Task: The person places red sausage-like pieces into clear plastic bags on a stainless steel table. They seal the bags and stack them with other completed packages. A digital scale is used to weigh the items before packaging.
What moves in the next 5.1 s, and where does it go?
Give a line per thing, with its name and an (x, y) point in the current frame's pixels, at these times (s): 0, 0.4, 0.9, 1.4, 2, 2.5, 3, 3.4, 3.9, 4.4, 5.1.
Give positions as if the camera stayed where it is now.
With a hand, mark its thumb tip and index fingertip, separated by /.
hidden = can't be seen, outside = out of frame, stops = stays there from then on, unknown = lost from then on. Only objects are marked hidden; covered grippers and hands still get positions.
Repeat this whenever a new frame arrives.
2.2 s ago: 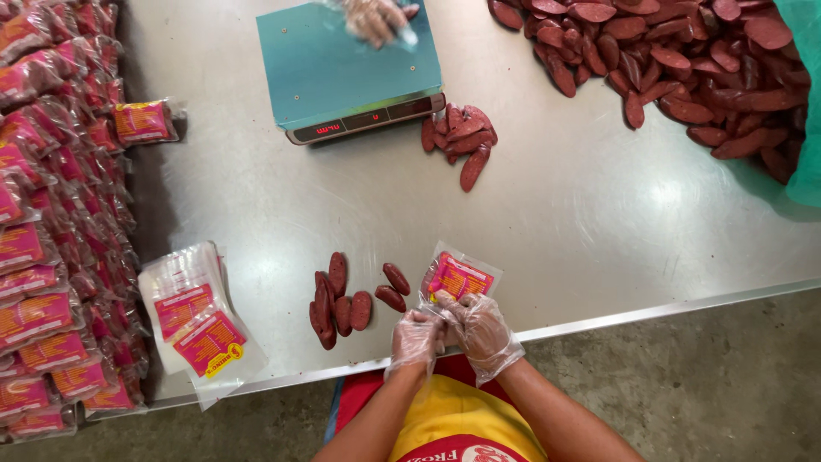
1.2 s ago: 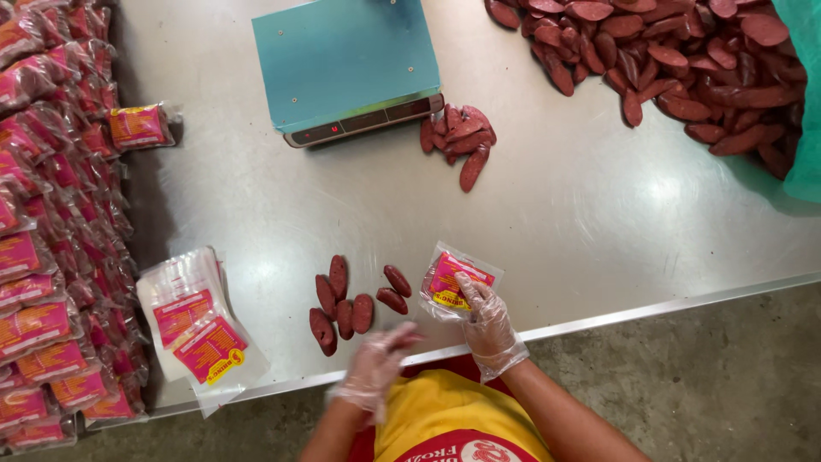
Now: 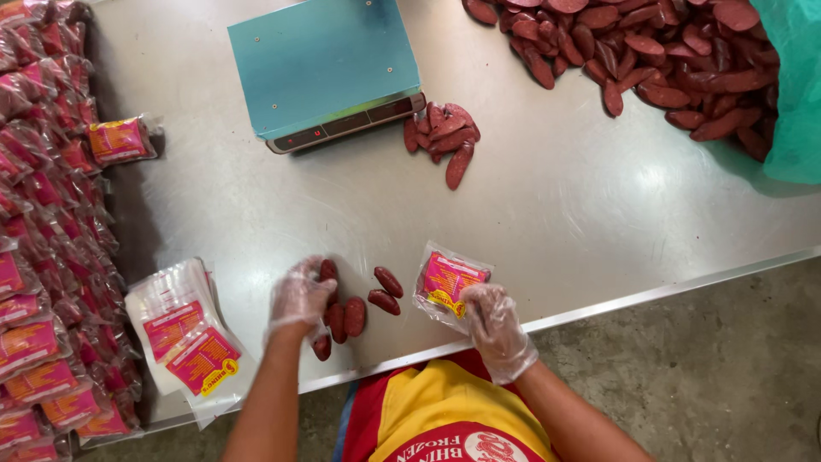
red sausage slice: (328, 273) (330, 279) (443, 343) hidden hidden hidden hidden hidden hidden hidden hidden
red sausage slice: (384, 302) (384, 302) (384, 302) (384, 302) (384, 302) (384, 302) (398, 308) (410, 311) (423, 332) (408, 317) hidden
left hand: (342, 287)/(335, 266) (335, 277)/(330, 278) (440, 355)/(432, 349) (442, 325)/(442, 319) (441, 323)/(438, 308) (382, 322)/(393, 305) (395, 324)/(390, 305) (397, 339)/(397, 295) (404, 338)/(412, 315) (398, 336)/(398, 322) (434, 308)/(436, 298)
right hand: (469, 305)/(462, 297) (459, 299)/(455, 290) (461, 299)/(454, 294) (422, 298)/(402, 294) (421, 297)/(402, 283) (427, 329)/(419, 288) (453, 307)/(441, 286) (452, 311)/(443, 287) (450, 308)/(442, 287) (448, 309)/(440, 290) (436, 315)/(428, 295)

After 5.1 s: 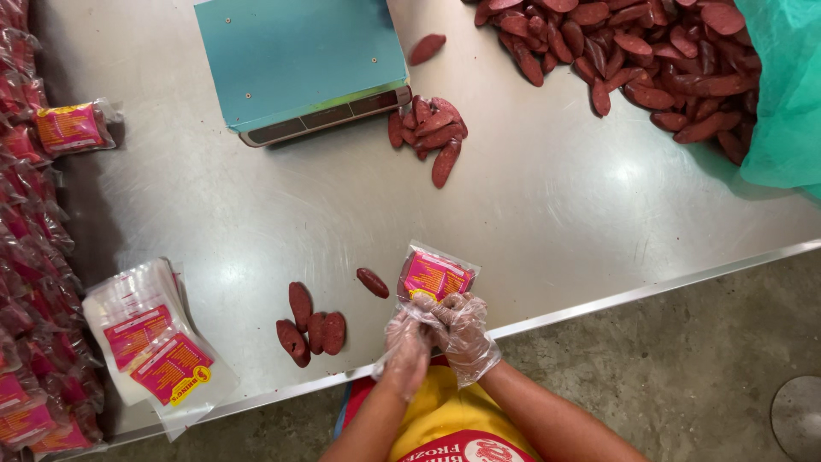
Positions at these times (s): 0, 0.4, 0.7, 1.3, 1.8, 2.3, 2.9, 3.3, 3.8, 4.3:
red sausage slice: (372, 282) (378, 292) (387, 320) hidden hidden hidden hidden hidden hidden hidden
red sausage slice: (333, 332) (333, 332) (333, 332) (333, 332) (361, 340) hidden hidden hidden hidden hidden
red sausage slice: (317, 332) (317, 332) (317, 332) (317, 332) (317, 332) (317, 332) (329, 326) (353, 346) (427, 336) hidden
left hand: (421, 308)/(422, 298) (366, 297)/(380, 290) (386, 333)/(382, 325) (420, 299)/(413, 299) (362, 352)/(366, 334) (435, 323)/(432, 323) (342, 339)/(327, 307) (356, 335)/(364, 331) (424, 346)/(428, 325) (427, 307)/(427, 295)
right hand: (425, 317)/(417, 297) (429, 314)/(421, 294) (429, 314)/(421, 294) (433, 315)/(422, 296) (443, 312)/(432, 282) (449, 323)/(443, 298) (446, 320)/(448, 291) (441, 315)/(434, 291) (439, 317)/(433, 295) (439, 320)/(435, 299)

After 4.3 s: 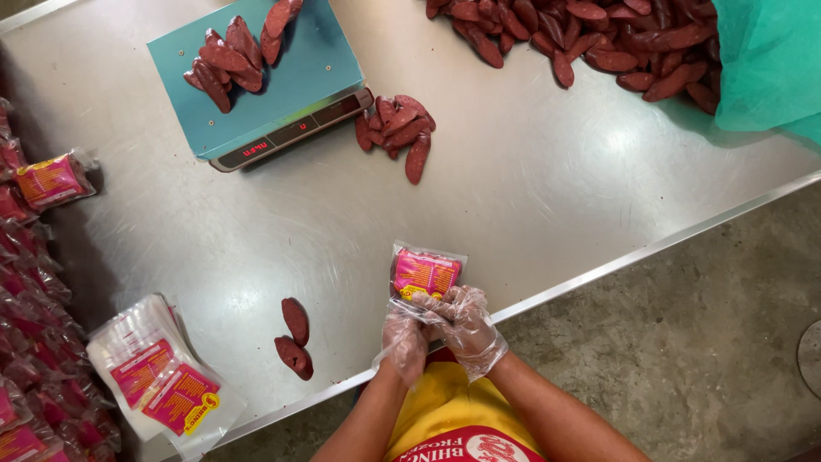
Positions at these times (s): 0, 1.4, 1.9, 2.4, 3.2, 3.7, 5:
filled clear bag with pink label: (425, 277) (428, 278) (426, 281) (427, 280) (424, 281) (425, 283) (415, 292)
red sausage slice: (295, 321) (422, 328) hidden hidden hidden hidden hidden
red sausage slice: (294, 357) (294, 357) (294, 357) (313, 356) hidden hidden hidden
left hand: (418, 305)/(417, 293) (414, 334)/(418, 312) (433, 313)/(436, 311) (333, 363)/(308, 354) (409, 330)/(408, 310) (396, 307)/(401, 308) (402, 332)/(395, 298)
right hand: (425, 316)/(416, 296) (428, 317)/(418, 297) (434, 323)/(422, 303) (422, 315)/(403, 298) (410, 325)/(395, 306) (409, 323)/(398, 306) (440, 322)/(440, 307)

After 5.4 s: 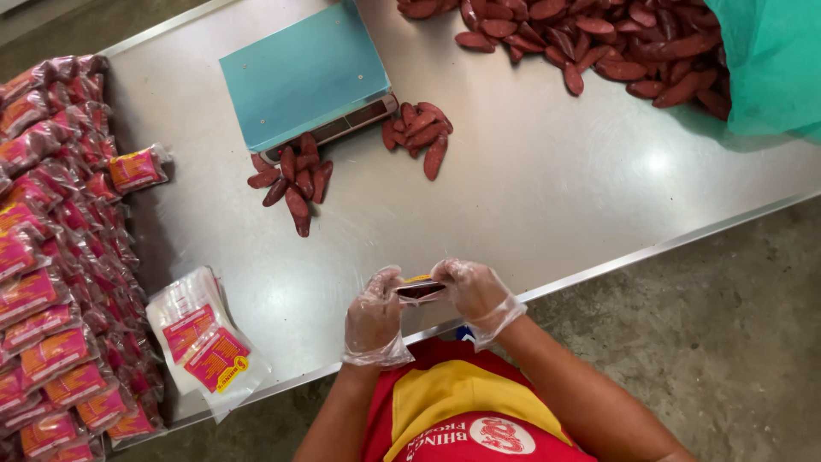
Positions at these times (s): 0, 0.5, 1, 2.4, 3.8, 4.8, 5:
filled clear bag with pink label: (419, 287) (420, 287) (419, 289) (416, 305) (356, 316) (164, 188) (152, 193)
left hand: (394, 295)/(396, 281) (415, 282)/(423, 288) (369, 318)/(350, 271) (406, 315)/(407, 317) (345, 334)/(346, 316) (144, 189)/(146, 173) (198, 163)/(204, 153)
right hand: (441, 278)/(437, 275) (471, 245)/(462, 234) (428, 266)/(408, 275) (430, 305)/(428, 309) (357, 321)/(356, 298) (309, 280)/(305, 274) (307, 282)/(303, 276)

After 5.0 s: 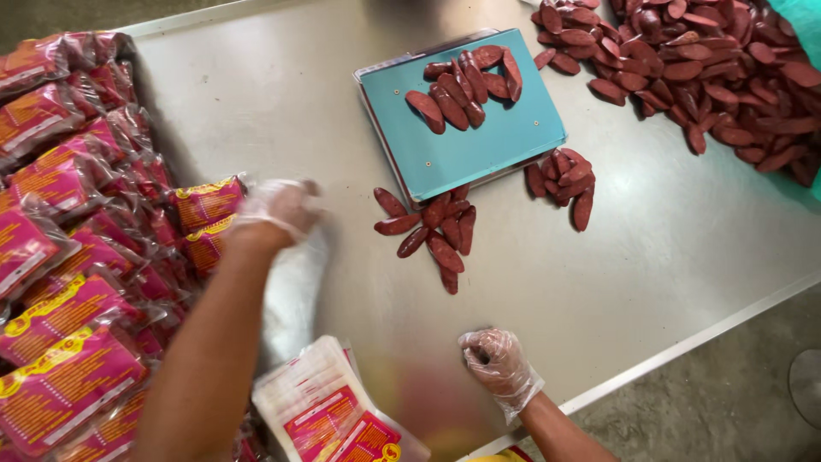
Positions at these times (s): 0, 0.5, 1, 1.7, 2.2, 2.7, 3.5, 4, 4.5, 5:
clear bag with pink label: (368, 444) (368, 444) (368, 444) (368, 444) (375, 440) (365, 442) outside (494, 379) (562, 318) (545, 306)
bunch of red sausage slices: (432, 231) (442, 225) (444, 247) (468, 313) (493, 379) (510, 369) stops
left hand: (314, 210)/(307, 193) (426, 213)/(405, 201) (436, 230)/(420, 219) (467, 307)/(442, 292) (425, 460)/(411, 442) outside/(349, 458) outside/(376, 446) (497, 384)/(488, 352) (570, 326)/(574, 318) (550, 346)/(549, 336)
right hand: (468, 350)/(465, 344) (479, 312)/(477, 297) (448, 210)/(456, 208) (473, 297)/(453, 272) (492, 341)/(486, 314) outside/(400, 461) outside (519, 386)/(528, 379) (594, 350)/(591, 327) (584, 336)/(580, 345)

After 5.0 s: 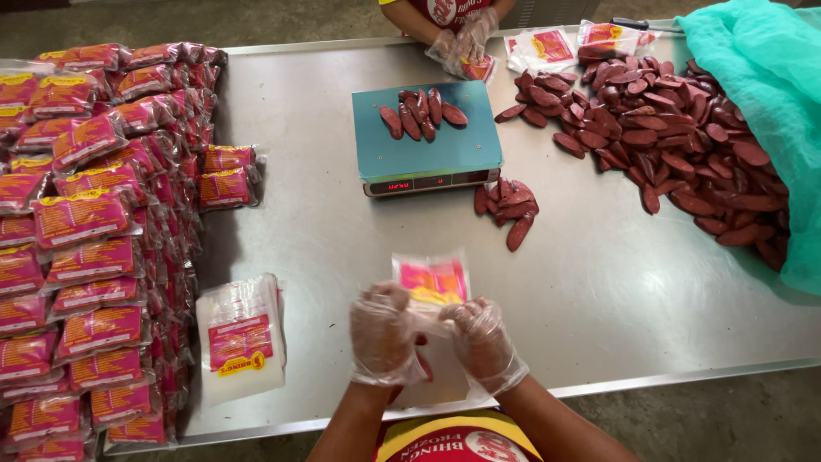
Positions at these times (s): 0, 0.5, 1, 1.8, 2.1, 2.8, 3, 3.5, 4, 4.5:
clear bag with pink label: (432, 285) (438, 278) (489, 307) (509, 313) (504, 305) (385, 432) (394, 441) (384, 425) (481, 232) (483, 317)
clear bag with pink label: hidden hidden (449, 289) (486, 303) (414, 300) (260, 320) (258, 317) (246, 327) (236, 330) (232, 328)
left hand: (418, 310)/(415, 297) (421, 318)/(426, 297) (381, 315)/(378, 314) (482, 316)/(458, 267) (401, 292)/(403, 291) (263, 338)/(224, 309) (273, 344)/(245, 311) (266, 353)/(232, 321) (266, 336)/(243, 315) (373, 347)/(368, 331)
right hand: (454, 314)/(444, 316) (443, 305)/(431, 295) (488, 336)/(481, 333) (524, 314)/(522, 299) (517, 314)/(509, 301) (415, 359)/(392, 346) (409, 341)/(386, 326) (412, 312)/(386, 300) (523, 244)/(501, 228) (476, 342)/(473, 331)

